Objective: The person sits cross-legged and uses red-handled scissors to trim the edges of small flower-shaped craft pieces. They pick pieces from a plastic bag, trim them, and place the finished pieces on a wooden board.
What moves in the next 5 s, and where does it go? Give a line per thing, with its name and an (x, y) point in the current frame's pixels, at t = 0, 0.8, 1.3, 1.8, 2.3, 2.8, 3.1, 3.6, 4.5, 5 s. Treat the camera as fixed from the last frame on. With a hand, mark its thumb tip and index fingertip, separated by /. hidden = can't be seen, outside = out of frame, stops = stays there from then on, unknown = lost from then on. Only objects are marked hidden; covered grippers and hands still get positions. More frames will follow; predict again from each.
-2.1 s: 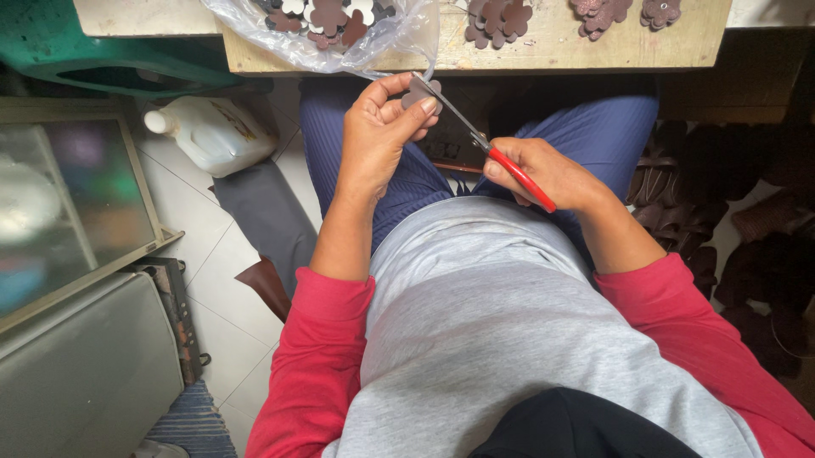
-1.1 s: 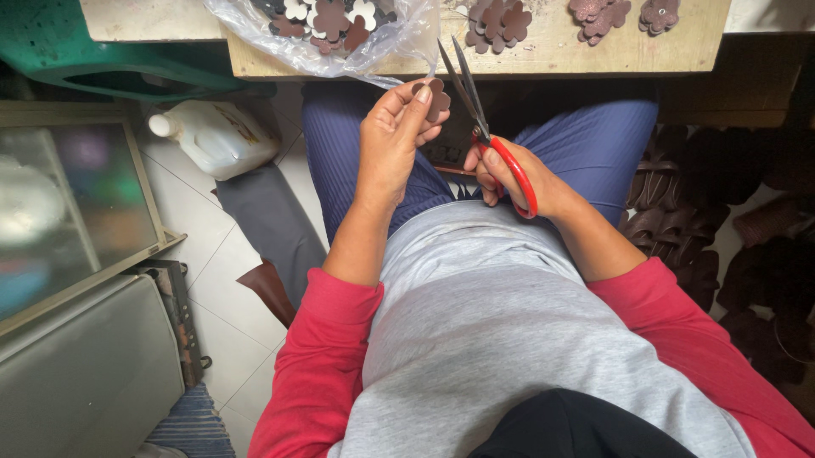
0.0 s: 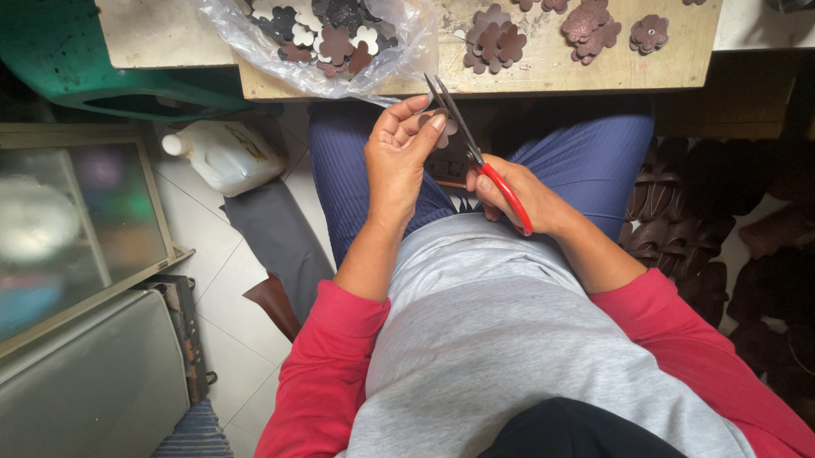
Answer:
red-handled scissors: (480, 159) (480, 160) (503, 116) (533, 89) (539, 93) (544, 101) (549, 108) (492, 151) (489, 164) (489, 164)
brown flower-shaped piece: (439, 127) (436, 131) (446, 134) (459, 140) (470, 143) (463, 134) (465, 141) (436, 125) (445, 123) (449, 124)
left hand: (438, 122)/(427, 100) (436, 120)/(425, 100) (446, 125)/(438, 107) (411, 107)/(409, 100) (463, 135)/(453, 121) (454, 138)/(455, 135) (455, 142)/(456, 145) (428, 128)/(418, 111) (450, 123)/(430, 107) (455, 124)/(436, 107)
right hand: (477, 178)/(473, 188) (474, 180)/(479, 191) (477, 154)/(487, 152) (472, 138)/(504, 120) (480, 142)/(509, 125) (487, 145)/(510, 134) (481, 150)/(502, 135) (485, 174)/(471, 164) (479, 184)/(484, 192) (481, 184)/(483, 190)

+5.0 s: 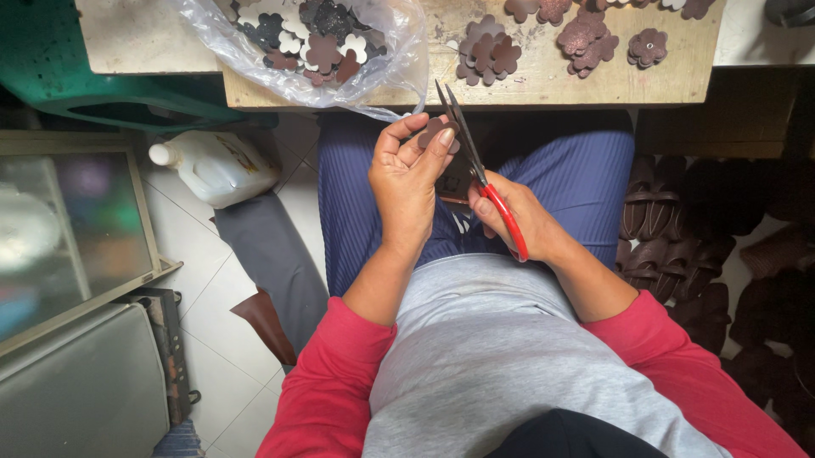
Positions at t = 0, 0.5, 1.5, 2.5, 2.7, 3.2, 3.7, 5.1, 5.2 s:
red-handled scissors: (481, 179) (483, 180) (485, 174) (513, 111) (507, 110) (459, 171) (463, 171) (474, 171) (478, 157)
brown flower-shaped piece: (439, 136) (438, 136) (429, 139) (442, 140) (443, 138) (410, 120) (411, 120) (408, 123) (413, 128)
left hand: (445, 136)/(426, 119) (444, 137)/(425, 118) (434, 137)/(423, 115) (384, 121)/(430, 112) (424, 129)/(426, 109) (413, 122)/(382, 97) (418, 126)/(385, 97) (412, 128)/(387, 100) (418, 134)/(395, 106)
right hand: (473, 200)/(475, 207) (476, 198)/(474, 206) (480, 190)/(483, 211) (474, 161)/(489, 141) (465, 157)/(484, 145) (455, 202)/(451, 196) (459, 201)/(459, 200) (476, 196)/(472, 200) (480, 185)/(466, 183)

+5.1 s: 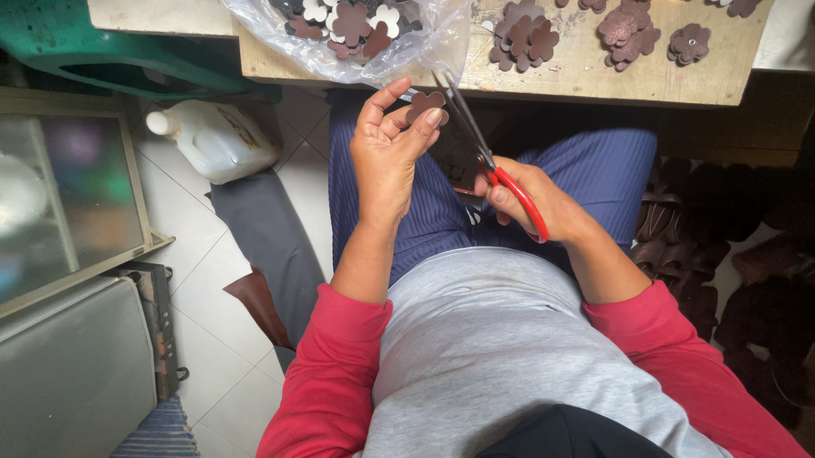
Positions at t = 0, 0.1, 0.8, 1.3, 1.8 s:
red-handled scissors: (492, 164) (498, 149) (567, 64) outside (588, 60)
brown flower-shaped piece: (428, 109) (431, 115) (498, 115) (537, 20) (537, 20)
left hand: (432, 115)/(408, 83) (437, 122)/(415, 90) (481, 111)/(484, 105) (328, 22)/(301, 3) outside
right hand: (494, 189)/(486, 193) (499, 179)/(481, 175) (510, 114)/(534, 98) (553, 43)/(582, 22) (536, 98)/(559, 89)

